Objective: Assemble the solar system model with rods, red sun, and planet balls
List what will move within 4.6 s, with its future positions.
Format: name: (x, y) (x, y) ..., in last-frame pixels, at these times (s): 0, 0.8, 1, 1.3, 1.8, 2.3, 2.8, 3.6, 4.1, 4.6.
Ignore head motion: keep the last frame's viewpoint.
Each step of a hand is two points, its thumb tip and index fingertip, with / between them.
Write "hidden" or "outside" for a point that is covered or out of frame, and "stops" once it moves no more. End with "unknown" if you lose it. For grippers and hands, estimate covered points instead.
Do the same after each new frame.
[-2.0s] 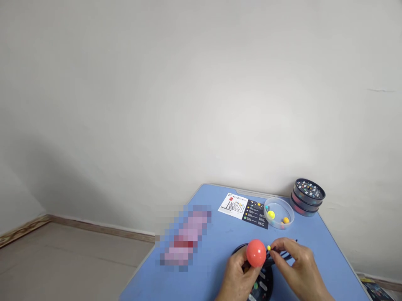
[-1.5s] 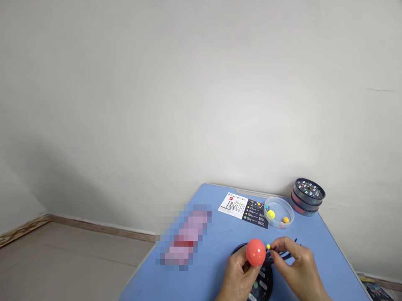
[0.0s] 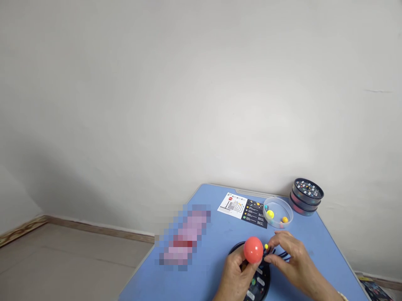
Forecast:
left hand: (263, 255)/(262, 262) (262, 252)/(261, 264) (262, 253)/(259, 264) (261, 254)/(257, 266) (261, 252)/(260, 262) (261, 252)/(257, 265) stops
right hand: (267, 254)/(268, 253) (270, 251)/(269, 254) (271, 251)/(268, 252) (286, 224)/(282, 224) (280, 216)/(278, 221) (268, 217)/(273, 220) (270, 220)/(270, 219) (269, 219)/(272, 220) (274, 211)/(278, 213) (278, 218)/(278, 215)

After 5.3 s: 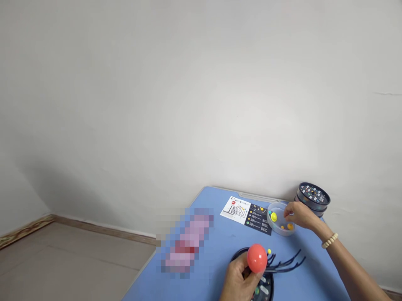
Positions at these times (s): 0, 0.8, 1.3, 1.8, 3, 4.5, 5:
small orange-yellow planet ball: (283, 227) (281, 210) (272, 238) (275, 251) stops
right hand: (282, 217)/(285, 218) (282, 212)/(280, 217) (272, 240)/(271, 240) (272, 249)/(273, 255) (273, 251)/(272, 254) (276, 252)/(269, 245) (276, 252)/(269, 249)

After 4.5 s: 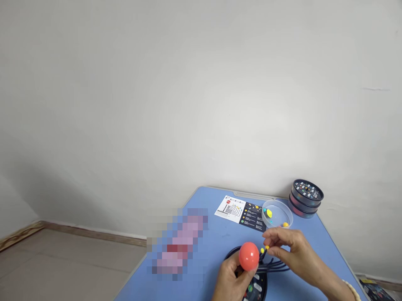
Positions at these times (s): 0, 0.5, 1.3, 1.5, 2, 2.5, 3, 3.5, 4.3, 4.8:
small orange-yellow planet ball: (267, 247) (266, 248) (266, 249) (267, 246) (267, 249) (270, 248) (271, 247) (268, 248) (269, 251) (268, 280)
left hand: (258, 261)/(249, 273) (257, 260)/(251, 272) (259, 259)/(249, 272) (258, 258)/(248, 273) (259, 259)/(250, 273) (258, 259)/(250, 274) (258, 260)/(251, 273) (259, 260)/(248, 274) (258, 261)/(249, 274) (256, 255)/(259, 264)
right hand: (269, 249)/(262, 243) (268, 250)/(261, 247) (270, 247)/(262, 251) (269, 247)/(264, 249) (269, 250)/(263, 252) (267, 254)/(268, 248) (272, 253)/(271, 246) (266, 250)/(266, 252) (267, 254)/(258, 255) (268, 285)/(257, 283)

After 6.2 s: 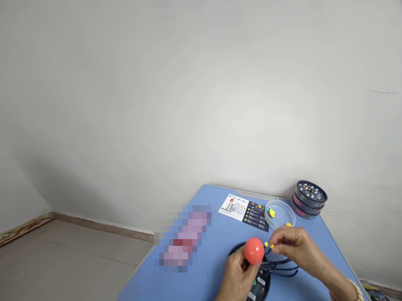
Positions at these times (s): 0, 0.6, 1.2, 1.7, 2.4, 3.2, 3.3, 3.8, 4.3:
left hand: (261, 255)/(260, 264) (262, 256)/(260, 266) (260, 256)/(259, 265) (260, 257)/(258, 265) (269, 255)/(260, 262) (273, 252)/(267, 260) (273, 252)/(267, 259) (272, 252)/(267, 260) (272, 252)/(262, 263)

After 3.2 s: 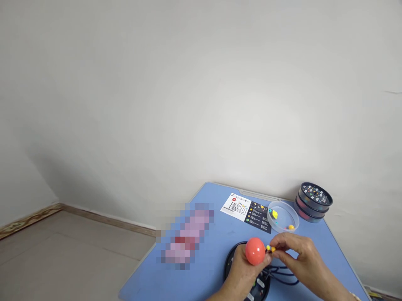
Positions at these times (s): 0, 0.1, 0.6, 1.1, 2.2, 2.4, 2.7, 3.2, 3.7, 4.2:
left hand: (276, 255)/(270, 263) (276, 256)/(270, 261) (276, 255)/(270, 263) (275, 256)/(265, 265) (278, 255)/(266, 266) (278, 254)/(266, 266) (275, 254)/(267, 263) (256, 273)/(266, 249) (253, 268)/(259, 259) (264, 263)/(256, 260)

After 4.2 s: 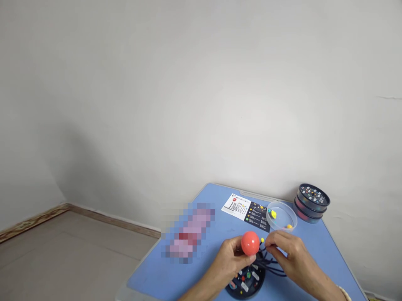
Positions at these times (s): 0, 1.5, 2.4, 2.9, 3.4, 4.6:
left hand: (261, 257)/(254, 255) (269, 248)/(259, 258) (269, 249)/(265, 260) (271, 252)/(260, 264) (271, 250)/(260, 264) (266, 249)/(263, 257)
right hand: (268, 245)/(266, 253) (267, 241)/(265, 247) (271, 244)/(268, 249) (267, 255)/(272, 260) (264, 253)/(270, 261) (288, 225)/(282, 230)

